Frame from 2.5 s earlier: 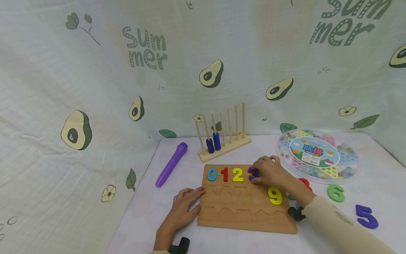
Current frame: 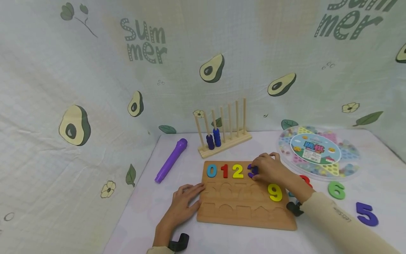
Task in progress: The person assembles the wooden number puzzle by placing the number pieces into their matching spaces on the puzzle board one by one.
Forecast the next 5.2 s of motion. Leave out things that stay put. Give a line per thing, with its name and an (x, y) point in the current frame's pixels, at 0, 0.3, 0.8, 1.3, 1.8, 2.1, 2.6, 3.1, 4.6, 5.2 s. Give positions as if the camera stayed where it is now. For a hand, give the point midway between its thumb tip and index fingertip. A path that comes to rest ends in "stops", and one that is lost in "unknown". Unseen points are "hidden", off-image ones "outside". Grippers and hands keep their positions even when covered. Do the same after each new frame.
right hand: (254, 174) (254, 173) (256, 173) (253, 174) (253, 171) (255, 172) (255, 174) (256, 172) (277, 169) (291, 182)

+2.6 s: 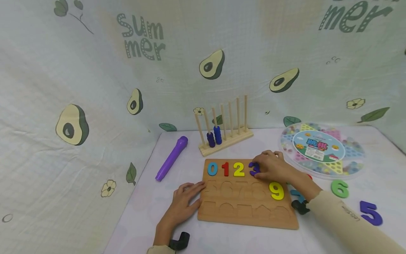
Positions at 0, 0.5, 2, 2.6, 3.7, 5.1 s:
green number 4 piece: hidden hidden (292, 180) (292, 177) (289, 170) (273, 169)
right hand: (256, 172) (257, 171) (278, 168) (293, 181) (293, 175) (276, 173)

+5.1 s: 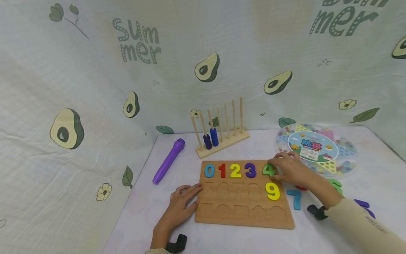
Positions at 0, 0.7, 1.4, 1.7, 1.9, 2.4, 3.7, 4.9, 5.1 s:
purple number 5 piece: (365, 207) (365, 207) hidden hidden hidden hidden (364, 211) (327, 201) (319, 198)
right hand: (272, 173) (274, 172) (295, 178) (301, 183) (306, 186) (319, 193) (359, 214) (326, 207) (318, 203)

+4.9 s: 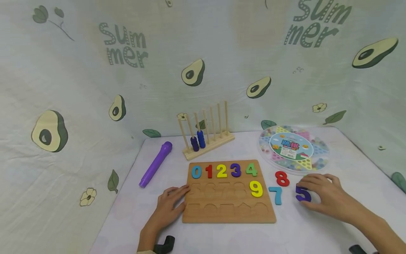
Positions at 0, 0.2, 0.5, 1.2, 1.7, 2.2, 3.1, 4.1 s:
purple number 5 piece: (303, 194) (297, 192) (287, 190) (266, 188) (251, 188) (237, 189) (214, 188) (198, 190)
right hand: (303, 199) (296, 197) (286, 194) (264, 192) (249, 192) (234, 192) (210, 192) (194, 193)

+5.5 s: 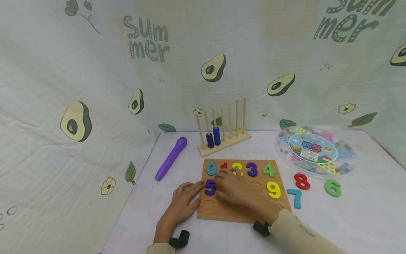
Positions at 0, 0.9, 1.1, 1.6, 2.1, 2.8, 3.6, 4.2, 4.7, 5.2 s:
green number 6 piece: (333, 188) (333, 188) (333, 188) (333, 188) (333, 188) (334, 189) (335, 191) (332, 194) (332, 194) (322, 193)
right hand: (215, 190) (247, 194) (252, 195) (270, 196) (286, 196) (308, 197) (332, 198) (333, 203) (335, 200) (324, 199)

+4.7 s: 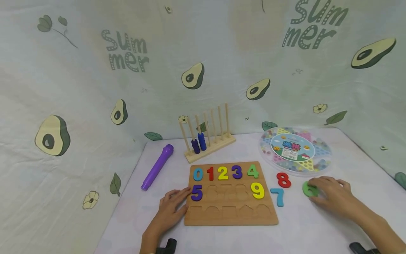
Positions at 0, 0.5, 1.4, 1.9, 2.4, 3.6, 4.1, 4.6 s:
green number 6 piece: (310, 189) (300, 188) (278, 188) (267, 189) (258, 191) (238, 193) (231, 194) (225, 194)
right hand: (314, 195) (303, 195) (280, 195) (269, 195) (260, 197) (239, 200) (233, 200) (225, 200)

